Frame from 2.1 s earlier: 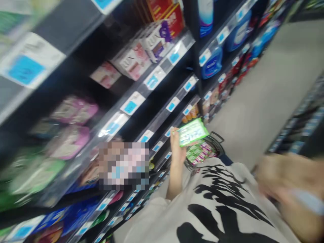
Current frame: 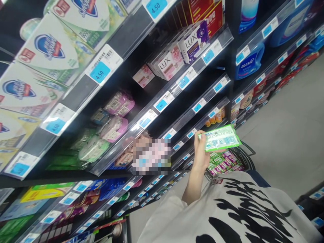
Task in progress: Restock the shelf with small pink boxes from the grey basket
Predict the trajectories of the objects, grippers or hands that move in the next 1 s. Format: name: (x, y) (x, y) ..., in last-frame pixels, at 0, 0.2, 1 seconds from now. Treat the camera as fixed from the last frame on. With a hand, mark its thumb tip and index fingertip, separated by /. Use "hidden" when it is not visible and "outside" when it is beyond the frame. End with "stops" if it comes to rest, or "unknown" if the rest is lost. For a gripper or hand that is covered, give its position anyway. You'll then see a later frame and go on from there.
green soap packet: (222, 138) (222, 138) (230, 143)
left hand: (205, 133)/(206, 134) (206, 132)/(206, 134) (210, 133)/(216, 135)

